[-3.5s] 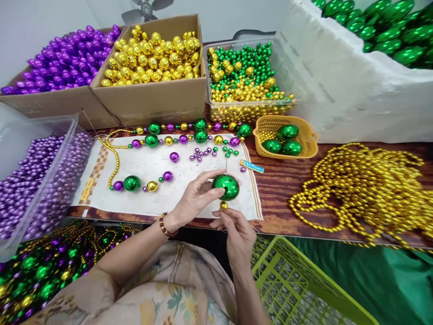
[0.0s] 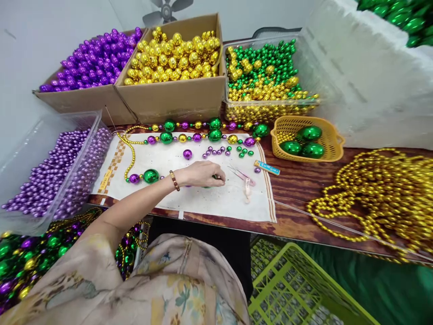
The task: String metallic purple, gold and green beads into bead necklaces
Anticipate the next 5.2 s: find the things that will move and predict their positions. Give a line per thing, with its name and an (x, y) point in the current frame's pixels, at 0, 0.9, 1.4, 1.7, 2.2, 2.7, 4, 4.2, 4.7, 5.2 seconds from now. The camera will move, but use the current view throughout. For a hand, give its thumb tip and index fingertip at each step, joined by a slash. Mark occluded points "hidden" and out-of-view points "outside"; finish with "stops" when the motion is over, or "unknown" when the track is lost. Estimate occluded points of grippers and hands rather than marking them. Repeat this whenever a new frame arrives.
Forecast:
long beading needle: hidden hidden (377, 216) (332, 208) (278, 197) (268, 191) (228, 200) (229, 199) (234, 201) (236, 198)
large green bead: (216, 177) (207, 178) stops
medium gold bead: hidden hidden hidden hidden hidden (266, 116) (231, 166) (232, 167) (240, 177) (242, 177)
left hand: (223, 184)/(223, 187) (242, 139)/(240, 141) (252, 100)/(252, 95) (247, 92)/(251, 90) (266, 98)/(266, 95) (267, 109)/(269, 106) (235, 168)/(235, 157) (235, 167)/(235, 157) (243, 179)/(242, 167) (246, 183)/(245, 166)

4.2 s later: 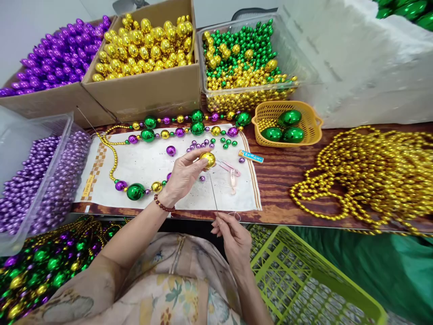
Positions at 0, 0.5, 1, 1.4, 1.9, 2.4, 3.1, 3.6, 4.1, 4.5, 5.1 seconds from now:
long beading needle: (213, 192) (217, 193) (219, 191) (217, 190) (220, 169) (236, 175) (236, 175) (225, 180) (224, 181) (220, 183) (219, 174)
medium gold bead: (208, 160) (216, 170) (215, 170) (215, 169) (221, 178) (235, 187) (236, 190) (228, 196) (230, 198) (222, 189) (222, 190)
small green bead: hidden hidden hidden hidden hidden hidden (226, 132) (217, 148) (215, 151) (219, 178) (220, 180)
left hand: (210, 160)/(211, 150) (218, 172)/(218, 159) (219, 176)/(218, 158) (218, 176)/(217, 158) (225, 181)/(224, 168) (214, 151)/(216, 150) (220, 138)/(223, 138) (218, 145)/(224, 144) (217, 146)/(220, 149) (221, 159)/(222, 156) (175, 151)/(173, 146)
right hand: (218, 218)/(213, 213) (219, 213)/(214, 210) (221, 210)/(216, 207) (221, 209)/(215, 207) (220, 200)/(215, 191) (233, 199)/(231, 201) (235, 200)/(232, 203) (231, 210)/(228, 211) (233, 212)/(231, 214) (225, 202)/(224, 203) (224, 201)/(223, 202)

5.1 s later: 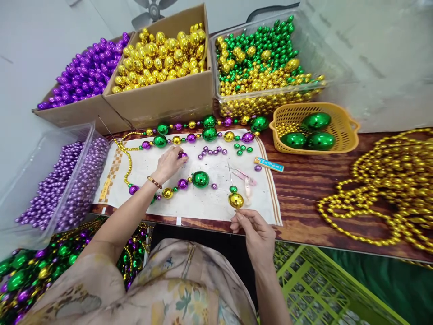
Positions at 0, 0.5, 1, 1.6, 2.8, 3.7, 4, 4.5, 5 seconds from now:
long beading needle: (232, 183) (236, 186) (228, 192) (229, 189) (232, 188) (252, 173) (248, 181) (252, 172) (243, 180)
medium gold bead: (235, 200) (240, 205) (234, 212) (234, 210) (235, 206) (254, 191) (253, 194) (256, 190) (250, 204)
small green bead: (233, 190) (238, 194) (231, 200) (232, 199) (232, 195) (253, 182) (250, 188) (254, 179) (245, 190)
medium purple bead: (183, 156) (217, 163) (226, 158) (226, 157) (233, 171) (251, 170) (245, 178) (250, 168) (240, 175)
left hand: (186, 157)/(184, 152) (220, 171)/(220, 152) (227, 161)/(226, 147) (225, 157)/(227, 147) (242, 180)/(235, 162) (246, 105)/(250, 102) (244, 93)/(246, 95) (261, 90)/(264, 86) (237, 140)/(236, 141)
right hand: (237, 213)/(237, 214) (242, 218)/(239, 220) (239, 225)/(233, 226) (237, 223)/(233, 223) (238, 217)/(232, 220) (256, 199)/(250, 202) (259, 201)/(251, 204) (259, 200)/(253, 203) (255, 217)/(249, 221)

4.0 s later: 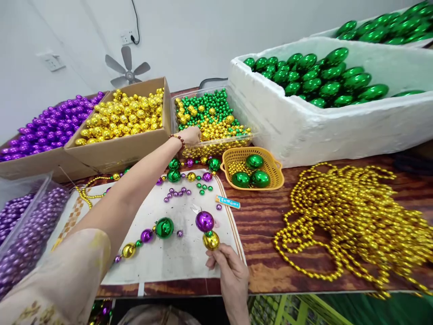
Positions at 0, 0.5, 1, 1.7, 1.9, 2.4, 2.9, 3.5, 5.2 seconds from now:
long beading needle: (206, 225) (209, 215) (198, 228) (197, 229) (196, 228) (197, 227) (229, 230) (253, 243) hidden
medium gold bead: (211, 240) (213, 235) (207, 253) (204, 251) (203, 250) (202, 245) (196, 255) (195, 254) (192, 233)
small green bead: (208, 233) (210, 223) (200, 239) (198, 237) (198, 235) (197, 232) (204, 251) hidden (202, 233)
medium purple bead: (204, 221) (207, 210) (196, 221) (194, 219) (194, 218) (192, 218) (217, 241) (218, 247) (213, 231)
small gold bead: hidden hidden (181, 197) (183, 199) (184, 198) (187, 208) hidden hidden (225, 240)
left hand: (196, 141)/(199, 143) (202, 144)/(205, 141) (178, 195)/(181, 193) (183, 199)/(182, 195) (184, 199)/(184, 194) (187, 205)/(193, 203) (234, 233)/(231, 239) (235, 249)/(231, 253) (242, 195)/(238, 189)
right hand: (216, 248)/(211, 253) (216, 247)/(211, 251) (210, 273)/(206, 278) (207, 269)/(203, 276) (206, 268)/(203, 272) (203, 261)/(202, 264) (237, 237)/(237, 230) (250, 241)/(253, 239) outside

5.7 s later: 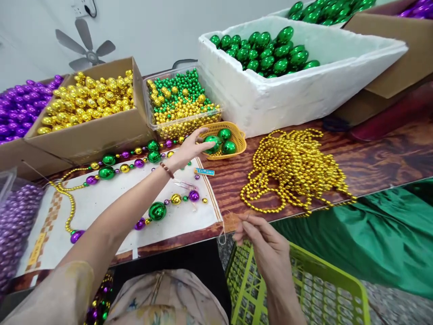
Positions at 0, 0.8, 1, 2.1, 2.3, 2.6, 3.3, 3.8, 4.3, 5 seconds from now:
long beading needle: hidden (199, 208) (198, 204) (206, 194) (212, 189) (222, 181) (207, 190) (205, 194) (206, 188) (211, 183)
large green bead: (212, 144) (181, 171) (183, 172) (199, 194) (211, 194) (227, 199) (214, 206) (214, 211) (212, 206) (215, 192)
small purple bead: (197, 177) (197, 177) (197, 177) (197, 177) (197, 177) (195, 176) (191, 174) (194, 176) (200, 178) (211, 180)
left hand: (215, 143)/(213, 133) (171, 161)/(184, 166) (173, 161)/(185, 166) (192, 189)/(199, 178) (203, 195)/(209, 182) (194, 183)/(198, 178) (187, 171)/(190, 170) (190, 172)/(192, 170) (203, 185)/(203, 172) (202, 170)/(208, 172)
right hand: (244, 222)/(240, 218) (207, 231)/(200, 224) (207, 230)/(201, 222) (210, 220)/(203, 211) (220, 221)/(218, 214) (227, 211)/(230, 212) (219, 220)/(219, 222) (220, 226)/(218, 229) (216, 218)/(217, 221) (219, 202)/(220, 206)

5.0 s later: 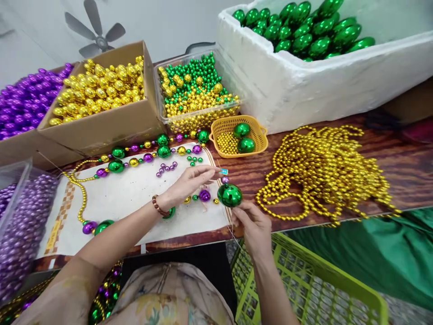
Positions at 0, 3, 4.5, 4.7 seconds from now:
long beading needle: (227, 185) hidden (171, 181) (170, 180)
large green bead: (229, 195) (199, 196) stops
small purple bead: (225, 181) hidden (179, 188) (179, 188)
left hand: (218, 172)/(225, 174) (176, 174)/(180, 175) (147, 142)/(151, 143) (145, 142)/(150, 142)
right hand: (235, 207)/(235, 211) (189, 145)/(190, 141) (174, 203)/(172, 203) (174, 202)/(171, 202)

